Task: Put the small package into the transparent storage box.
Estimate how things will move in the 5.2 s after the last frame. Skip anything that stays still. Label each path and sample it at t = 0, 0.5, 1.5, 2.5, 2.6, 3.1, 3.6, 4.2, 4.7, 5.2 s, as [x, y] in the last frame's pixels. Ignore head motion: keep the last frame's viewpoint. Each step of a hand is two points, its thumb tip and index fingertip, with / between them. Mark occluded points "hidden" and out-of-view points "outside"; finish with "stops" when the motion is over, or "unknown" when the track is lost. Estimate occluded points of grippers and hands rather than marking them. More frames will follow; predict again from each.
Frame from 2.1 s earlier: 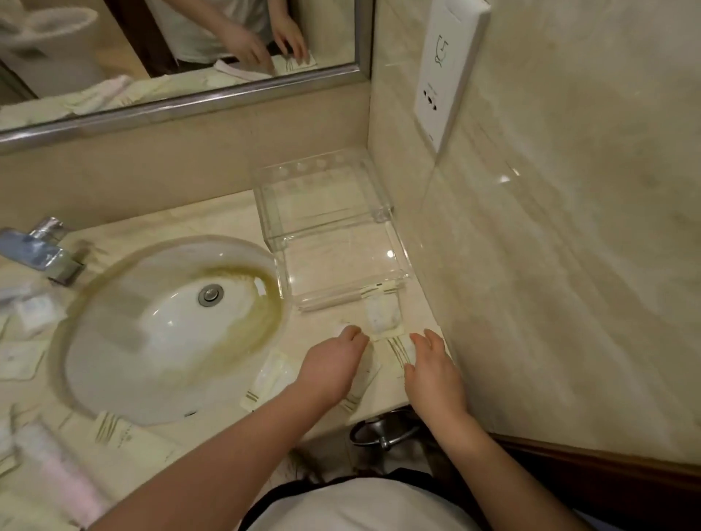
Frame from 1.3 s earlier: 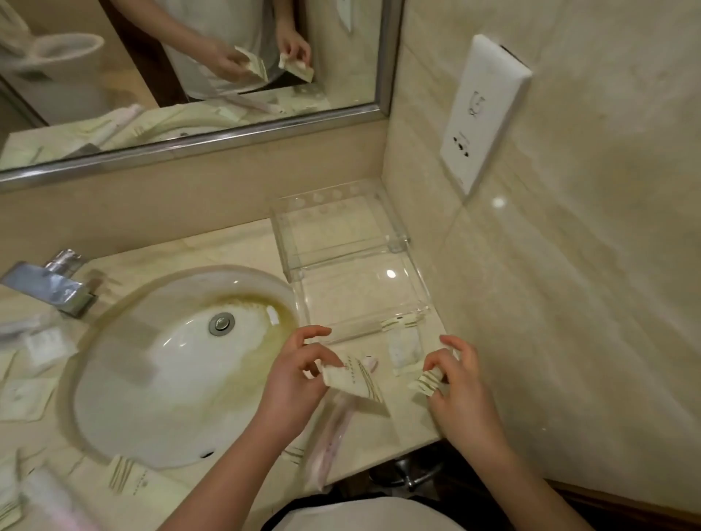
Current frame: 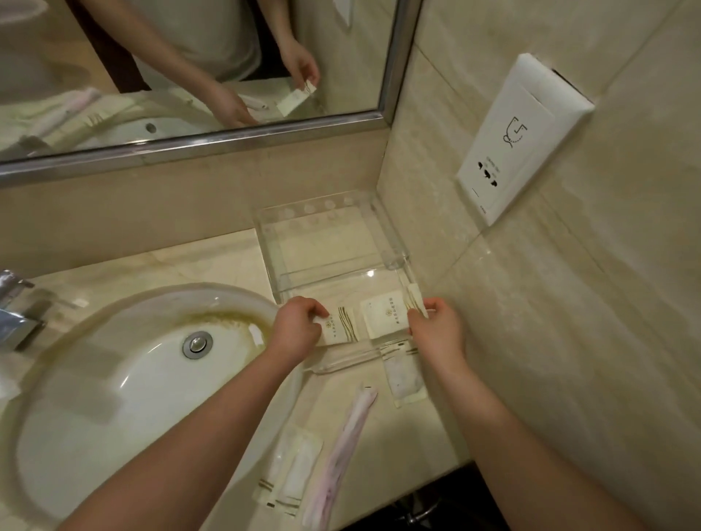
small cream striped packet: [391, 311] [374, 319] stops
small cream and white packet: [289, 469] [289, 469] [297, 471] [314, 389] [312, 378] [308, 353] [326, 309] [323, 296] [323, 295] [318, 294]
small cream and white packet: [403, 374] [403, 374] [402, 364] [390, 356] [388, 351] [400, 336] [407, 308] [397, 295] [378, 286] [368, 284]
left hand: [309, 324]/[327, 315] [341, 343]/[341, 321] [295, 472]/[312, 419] [284, 402]/[305, 396] [290, 387]/[302, 386] [275, 343]/[282, 347] [318, 325]/[313, 313] [313, 307]/[292, 299] [318, 317]/[295, 294] [344, 327]/[327, 298]
right hand: [411, 312]/[413, 306] [386, 322]/[385, 303] [388, 384]/[418, 351] [397, 373]/[394, 361] [400, 371]/[392, 352] [403, 344]/[405, 320] [406, 321]/[403, 319] [407, 302]/[402, 301] [393, 291]/[395, 287] [389, 307]/[378, 278]

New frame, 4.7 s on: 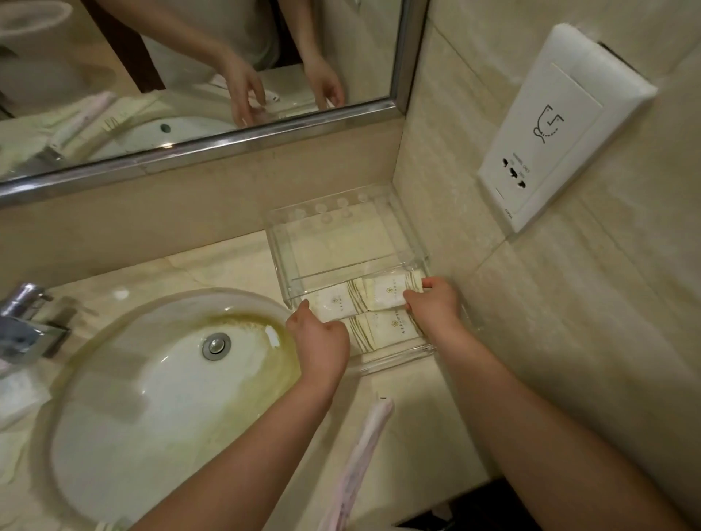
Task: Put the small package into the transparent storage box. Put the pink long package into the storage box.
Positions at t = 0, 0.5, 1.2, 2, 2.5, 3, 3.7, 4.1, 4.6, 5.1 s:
long pink package: [357, 465] [357, 465] [350, 481] [238, 483] [197, 474] [220, 450] [385, 378] [397, 375] [393, 371] [422, 345]
long pink package: outside outside outside outside outside outside [301, 418] [324, 381] [328, 361] [347, 348]
left hand: [330, 325]/[307, 301] [357, 335]/[341, 303] [324, 376]/[338, 346] outside outside outside [315, 391]/[323, 387] [327, 385]/[339, 360] [332, 343]/[341, 342] [351, 349]/[348, 341]
right hand: [410, 296]/[413, 290] [406, 312]/[395, 281] [353, 427]/[346, 416] [253, 496]/[259, 497] [189, 516]/[189, 516] [193, 484]/[191, 487] [366, 377]/[371, 372] [401, 349]/[385, 364] [380, 353]/[380, 365] [420, 330]/[407, 330]

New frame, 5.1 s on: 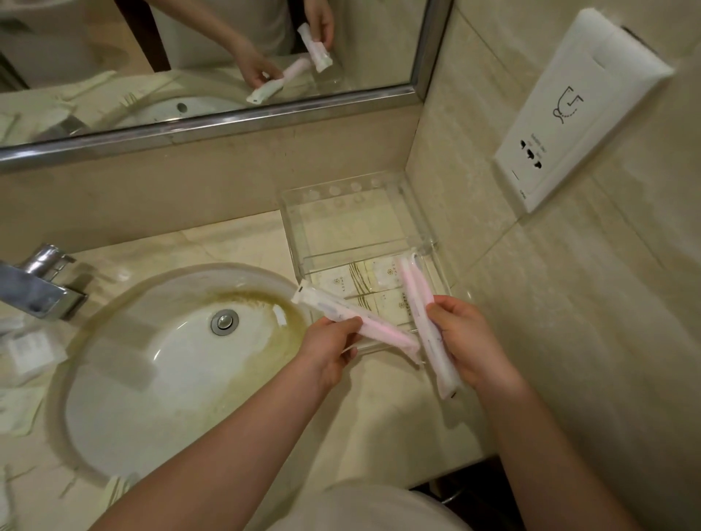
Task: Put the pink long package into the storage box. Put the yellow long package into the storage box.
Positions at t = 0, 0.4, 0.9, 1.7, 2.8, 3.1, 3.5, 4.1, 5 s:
long pink package: [428, 324] [442, 332] [431, 334] [439, 328] [359, 305] [379, 298] stops
long pink package: [358, 320] [364, 315] [363, 325] [371, 321] [363, 326] [376, 321] stops
long yellow package: [118, 489] [118, 489] [118, 489] [118, 489] [118, 489] [118, 489] [118, 489] [68, 522] outside
left hand: [360, 324]/[357, 317] [373, 320]/[370, 317] [373, 329]/[370, 325] [330, 326]/[325, 323] [357, 351]/[339, 313] [364, 345]/[346, 307] [365, 348]/[345, 306] [139, 513]/[140, 466] outside
right hand: [428, 308]/[416, 308] [442, 319]/[431, 319] [425, 316]/[422, 315] [431, 304]/[436, 305] [380, 302]/[372, 284] [389, 319]/[401, 285] [382, 320]/[397, 285] [174, 465]/[173, 420] [34, 490]/[52, 508]

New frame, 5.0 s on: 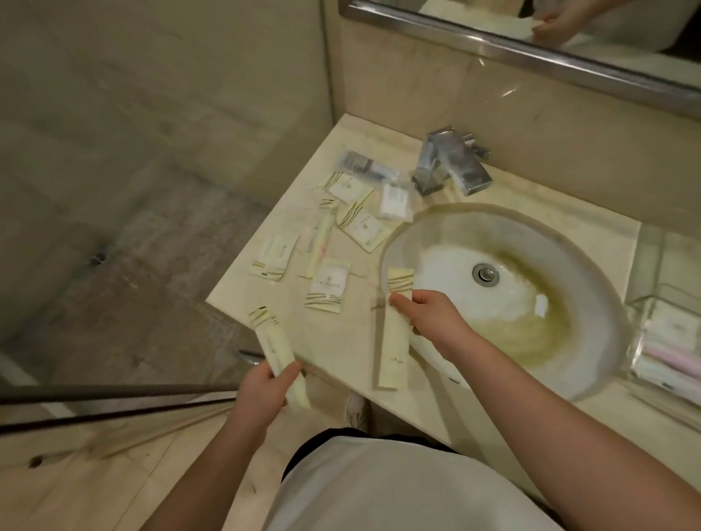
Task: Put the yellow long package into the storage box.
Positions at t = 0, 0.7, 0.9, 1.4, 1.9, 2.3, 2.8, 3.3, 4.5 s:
long yellow package: [396, 328] outside outside outside outside outside outside outside outside
long yellow package: [278, 355] [567, 336] [670, 372] [662, 355] outside outside [694, 388] outside outside
left hand: [296, 364]/[300, 364] [560, 339]/[599, 326] [647, 354]/[695, 348] [651, 346]/[628, 321] outside outside/[696, 377] [699, 400]/[671, 395] [699, 398]/[692, 405] [671, 374]/[678, 349]
right hand: [391, 296]/[400, 316] [696, 346]/[691, 342] outside outside outside outside outside outside outside

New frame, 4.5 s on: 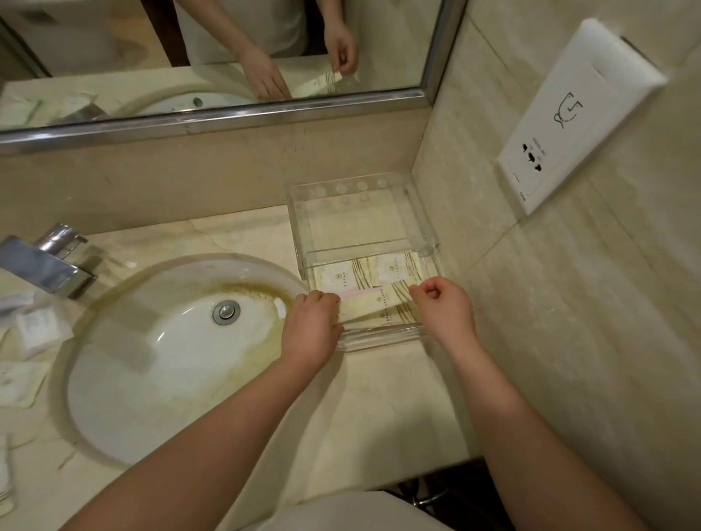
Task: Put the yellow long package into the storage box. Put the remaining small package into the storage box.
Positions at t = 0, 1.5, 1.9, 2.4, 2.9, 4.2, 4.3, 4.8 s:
long yellow package: [372, 302] hidden hidden hidden [382, 315] [382, 315] [382, 315] hidden
slim yellow package: outside outside outside outside [65, 367] [371, 318] [371, 321] [358, 326]
small cream and white packet: outside outside outside outside [184, 376] [443, 316] [436, 311] [381, 287]
left hand: [339, 322]/[335, 299] outside outside outside [81, 382]/[79, 384] [357, 312]/[369, 306] [355, 315]/[367, 307] [332, 301]/[342, 297]
right hand: [414, 288]/[417, 300] [14, 460]/[34, 428] outside outside/[6, 428] [187, 387]/[186, 365] [449, 321]/[453, 315] [445, 317]/[445, 311] [394, 280]/[394, 272]

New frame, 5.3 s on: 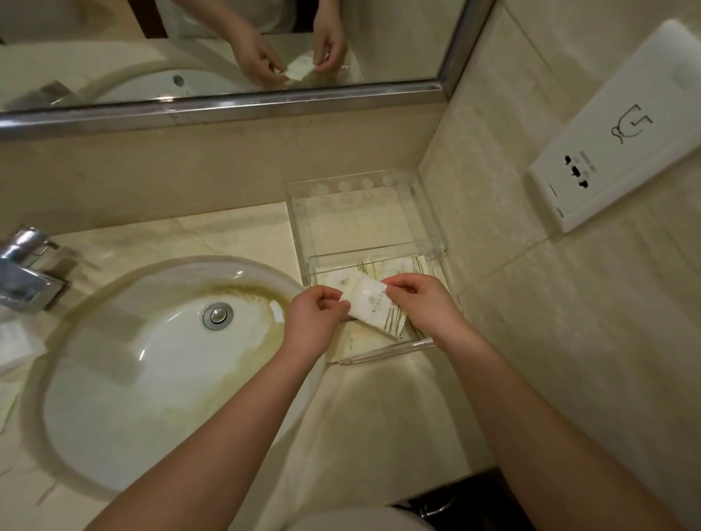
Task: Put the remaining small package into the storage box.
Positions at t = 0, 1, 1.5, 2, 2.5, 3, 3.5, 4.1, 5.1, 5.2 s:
small cream and white packet: [373, 302] [342, 282] [340, 284] [340, 284] [340, 284] [340, 284] [340, 284] [340, 284] hidden hidden
small cream striped packet: outside outside outside outside outside outside [33, 461] [288, 415] [359, 300] [358, 298]
small cream and white packet: outside outside outside outside outside outside [177, 385] [383, 361] [421, 281] [417, 278]
left hand: [346, 305]/[343, 300] [341, 317]/[339, 302] [192, 403]/[195, 369] outside outside outside [3, 473]/outside [284, 423]/[287, 384] [338, 289]/[330, 295] [333, 285]/[327, 288]
right hand: [387, 288]/[382, 284] [366, 288]/[369, 285] [214, 365]/[206, 349] outside outside outside [149, 410]/[155, 414] [380, 376]/[381, 379] [421, 299]/[415, 304] [420, 296]/[409, 300]

